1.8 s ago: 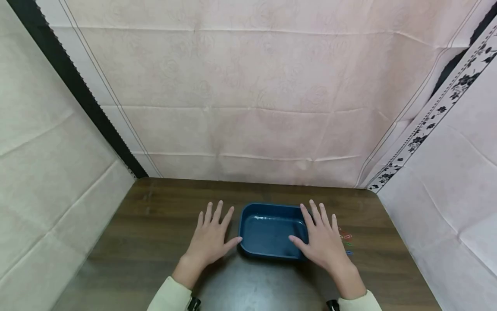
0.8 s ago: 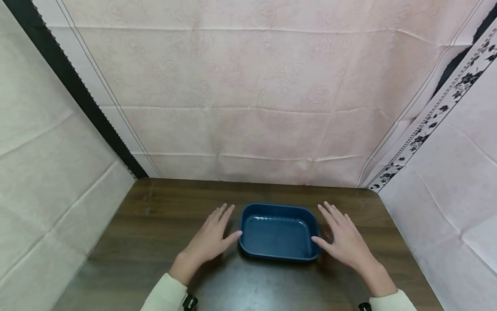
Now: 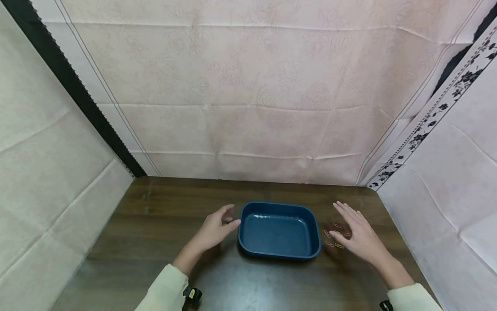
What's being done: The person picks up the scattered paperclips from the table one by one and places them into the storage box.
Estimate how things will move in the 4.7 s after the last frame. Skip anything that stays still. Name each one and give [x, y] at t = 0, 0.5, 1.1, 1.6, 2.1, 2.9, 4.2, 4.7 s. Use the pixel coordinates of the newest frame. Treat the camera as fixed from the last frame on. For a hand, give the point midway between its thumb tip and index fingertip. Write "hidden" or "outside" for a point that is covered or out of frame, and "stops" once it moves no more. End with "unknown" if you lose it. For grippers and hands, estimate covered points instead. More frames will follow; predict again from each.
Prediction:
left hand: [235, 212] [235, 216] [237, 219] [237, 223] [239, 224] stops
right hand: [329, 218] [336, 219] [342, 219] [342, 220] [341, 222] [336, 223] stops

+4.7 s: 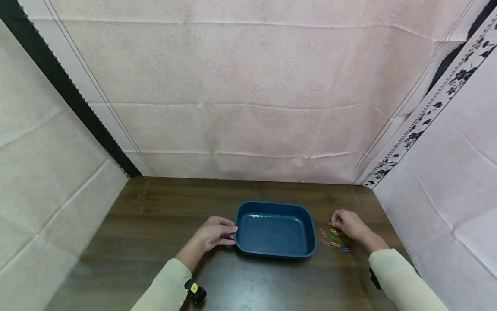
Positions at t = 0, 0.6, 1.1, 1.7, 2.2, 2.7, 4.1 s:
pink paperclip: [331, 224] [331, 224] [331, 224] [331, 224] [330, 221] [328, 219] [310, 218]
right hand: [331, 224] [331, 224] [330, 224] [330, 224] [331, 221] [328, 220] [309, 218]

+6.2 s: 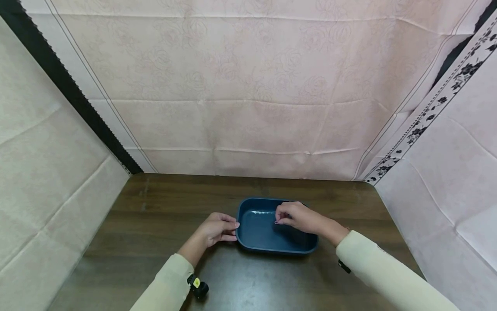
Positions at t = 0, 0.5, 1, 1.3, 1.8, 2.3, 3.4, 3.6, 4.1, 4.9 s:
pink paperclip: [276, 222] [270, 224] [263, 227] [260, 227] [255, 229] [252, 231] [250, 235] stops
right hand: [275, 223] [269, 225] [263, 227] [259, 227] [254, 229] [250, 231] [247, 236] [247, 236] [246, 237] [249, 234]

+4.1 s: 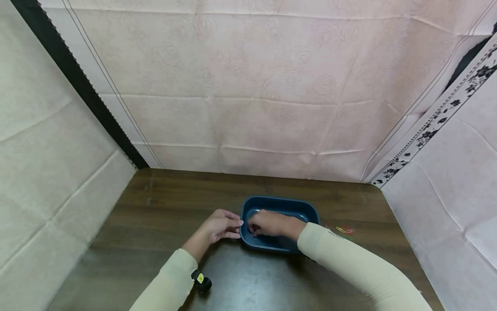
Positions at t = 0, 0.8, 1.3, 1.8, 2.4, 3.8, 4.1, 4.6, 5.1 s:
right hand: [250, 235] [252, 232] [257, 228] [264, 226] [273, 222] [312, 212] [320, 211] [327, 212] [333, 214]

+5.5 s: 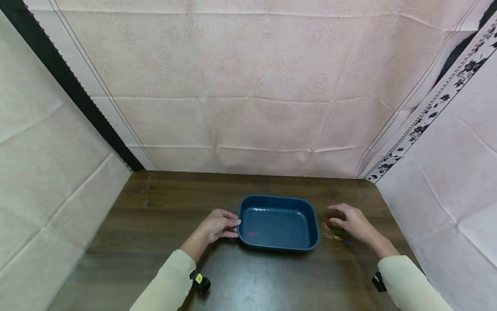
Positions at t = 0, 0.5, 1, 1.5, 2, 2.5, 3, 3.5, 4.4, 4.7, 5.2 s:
green paperclip: [329, 222] [329, 222] [329, 222] [329, 222] [328, 221] [328, 221] [326, 216] [320, 210] [297, 215] [291, 218] [283, 221]
right hand: [328, 214] [324, 217] [325, 219] [326, 219] [326, 219] [326, 220] [324, 215] [318, 208] [295, 214] [289, 217] [282, 220]

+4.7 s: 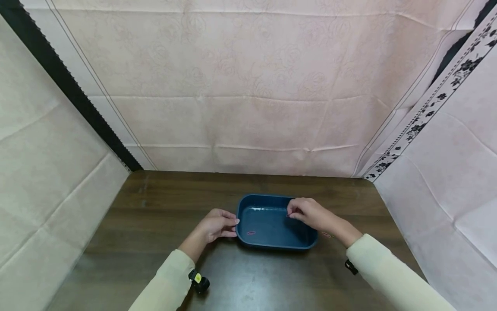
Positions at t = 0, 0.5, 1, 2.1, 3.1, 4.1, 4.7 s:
green paperclip: [289, 217] [281, 220] [275, 224] [267, 230] stops
right hand: [287, 216] [280, 219] [274, 223] [264, 229] [262, 235] [265, 230] [271, 220]

